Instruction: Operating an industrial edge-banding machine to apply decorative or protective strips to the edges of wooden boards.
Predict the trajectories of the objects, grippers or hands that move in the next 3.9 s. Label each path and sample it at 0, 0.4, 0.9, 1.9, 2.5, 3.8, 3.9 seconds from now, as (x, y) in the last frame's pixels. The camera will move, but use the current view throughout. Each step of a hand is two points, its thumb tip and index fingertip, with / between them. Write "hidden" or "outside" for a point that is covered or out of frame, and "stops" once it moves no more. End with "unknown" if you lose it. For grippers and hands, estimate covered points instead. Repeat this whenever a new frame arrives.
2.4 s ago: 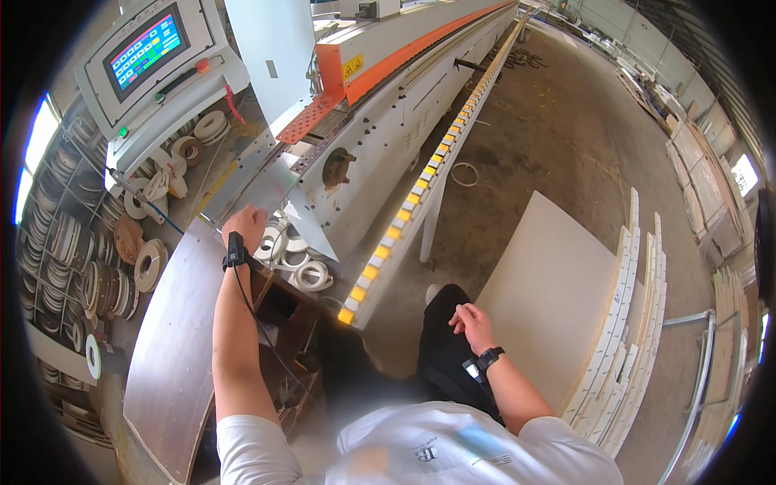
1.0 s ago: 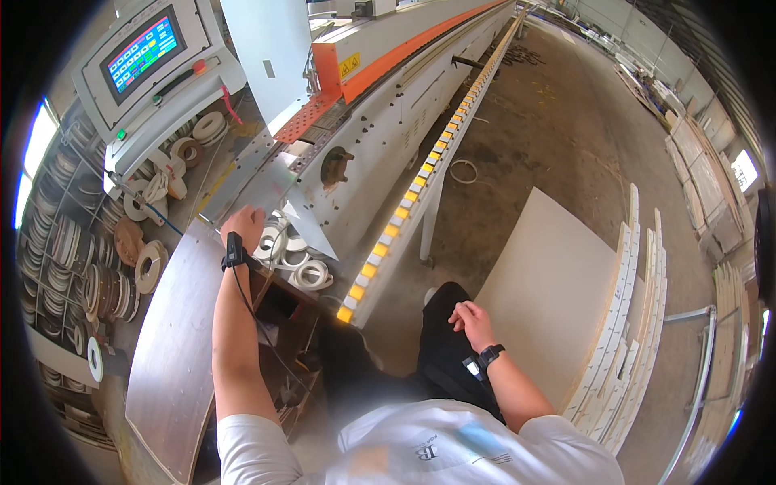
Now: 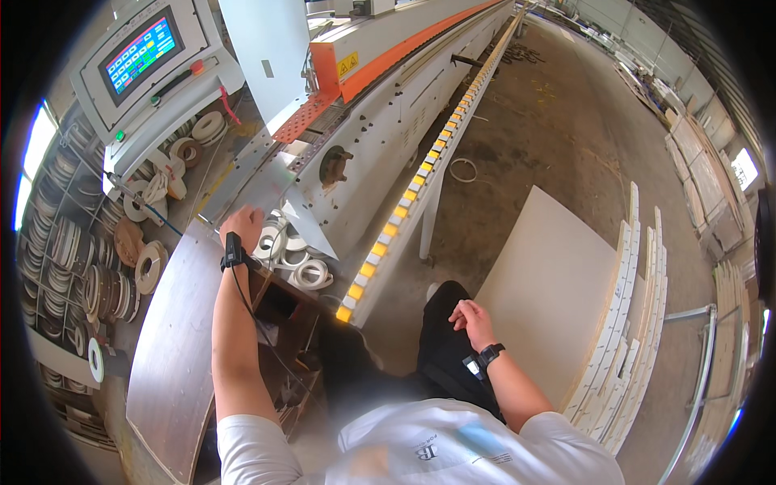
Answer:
long white board strip: (612, 326) (612, 326) (612, 326) (584, 380) (572, 385) (484, 369) (493, 371)
left hand: (259, 208)/(252, 214) (260, 205)/(253, 213) (260, 206)/(251, 215) (252, 203)/(245, 210) (254, 203)/(246, 211) (401, 343)/(425, 321) (385, 337)/(406, 313)
right hand: (460, 299)/(455, 310) (459, 299)/(454, 309) (458, 303)/(453, 311) (563, 394)/(581, 390) (554, 398)/(569, 400) (492, 349)/(507, 312) (491, 343)/(510, 306)

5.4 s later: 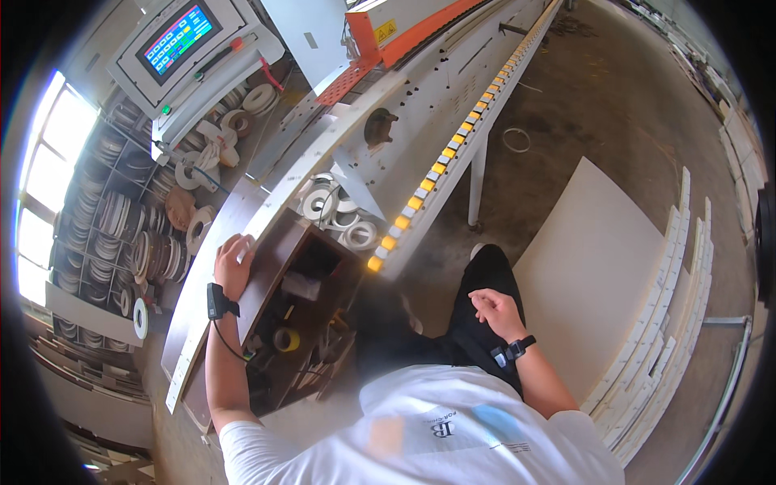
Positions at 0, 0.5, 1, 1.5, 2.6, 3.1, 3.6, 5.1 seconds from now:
long white board strip: (264, 218) (260, 214) (259, 201) (282, 176) (269, 184) (283, 169) (320, 120) (332, 102)
long white board strip: (646, 313) (646, 313) (646, 313) (646, 313) (646, 313) (646, 313) (646, 313) (622, 363)
left hand: (252, 249)/(249, 234) (292, 177)/(287, 171) (292, 162)/(287, 163) (315, 137)/(309, 137) (203, 317)/(195, 311) (215, 281)/(212, 281) (239, 237)/(235, 239) (270, 182)/(266, 174)
right hand: (474, 296)/(470, 295) (480, 295)/(476, 295) (483, 290)/(479, 293) (488, 290)/(483, 294) (490, 282)/(484, 286) (488, 280)/(484, 285) (490, 280)/(486, 285) (592, 368)/(613, 371)

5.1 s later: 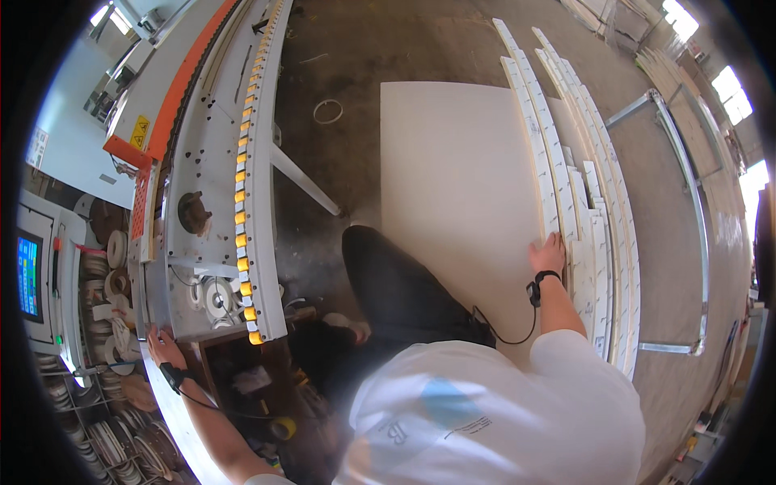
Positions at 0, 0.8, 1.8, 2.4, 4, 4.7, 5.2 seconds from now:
long white board strip: (550, 224) (535, 202) (360, 175) (210, 383) (177, 394) (163, 376) (158, 368)
left hand: (159, 329)/(153, 324) (164, 330)/(162, 325) (220, 318)/(206, 310) (257, 348)/(238, 331) (194, 415)/(179, 407) (157, 315)/(158, 318) (158, 309)/(154, 309)
right hand: (531, 243)/(553, 229) (536, 234)/(549, 217) (591, 197)/(595, 193) (315, 294)/(301, 292) (367, 299)/(361, 284) (366, 283)/(364, 273) (367, 280)/(366, 273)

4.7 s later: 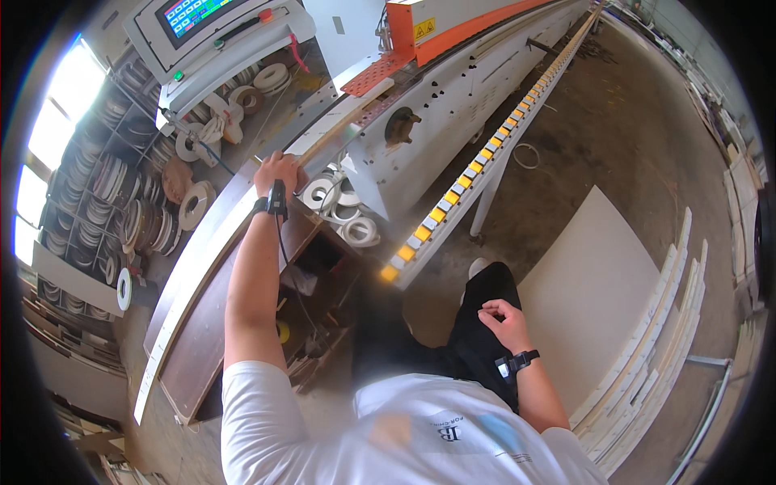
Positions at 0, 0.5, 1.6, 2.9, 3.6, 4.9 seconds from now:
long white board strip: (249, 204) (254, 197) (253, 195) (296, 151) (300, 148) (329, 111)
left hand: (295, 159)/(291, 162) (302, 156)/(297, 153) (226, 246)/(219, 235) (275, 178)/(272, 177) (208, 269)/(202, 259) (275, 169)/(274, 153)
right hand: (481, 313)/(485, 304) (481, 311)/(484, 305) (489, 303)/(490, 298) (493, 298)/(493, 297) (493, 295)/(492, 295) (582, 364)/(593, 368)

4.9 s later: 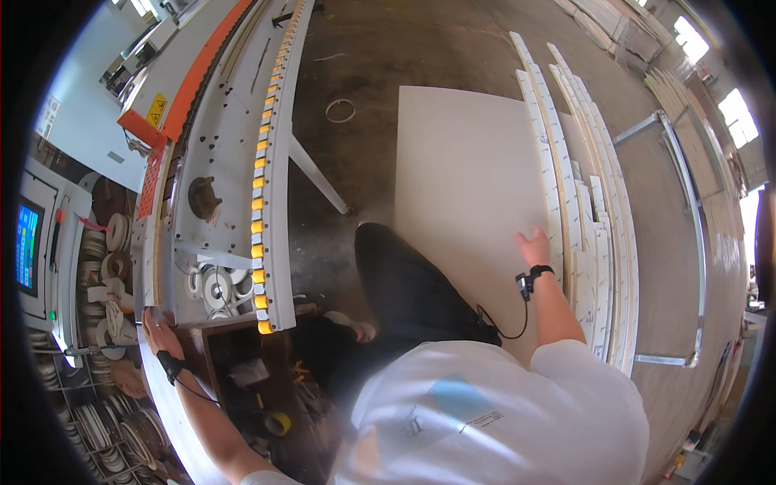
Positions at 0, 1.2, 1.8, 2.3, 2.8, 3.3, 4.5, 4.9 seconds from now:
long white board strip: (555, 236) (585, 190) (470, 95) (310, 317) (196, 327) (202, 331) (166, 378) (159, 359)
left hand: (157, 315)/(147, 305) (163, 322)/(156, 315) (178, 299)/(162, 285) (338, 324)/(334, 300) (210, 379)/(188, 361) (215, 343)/(191, 328) (169, 328)/(161, 323) (159, 296)/(157, 299)
right hand: (518, 231)/(532, 223) (592, 228)/(606, 214) (630, 186)/(640, 155) (380, 290)/(360, 287) (349, 320)/(340, 302) (382, 299)/(383, 287) (381, 283)/(385, 279) (386, 276)/(389, 275)

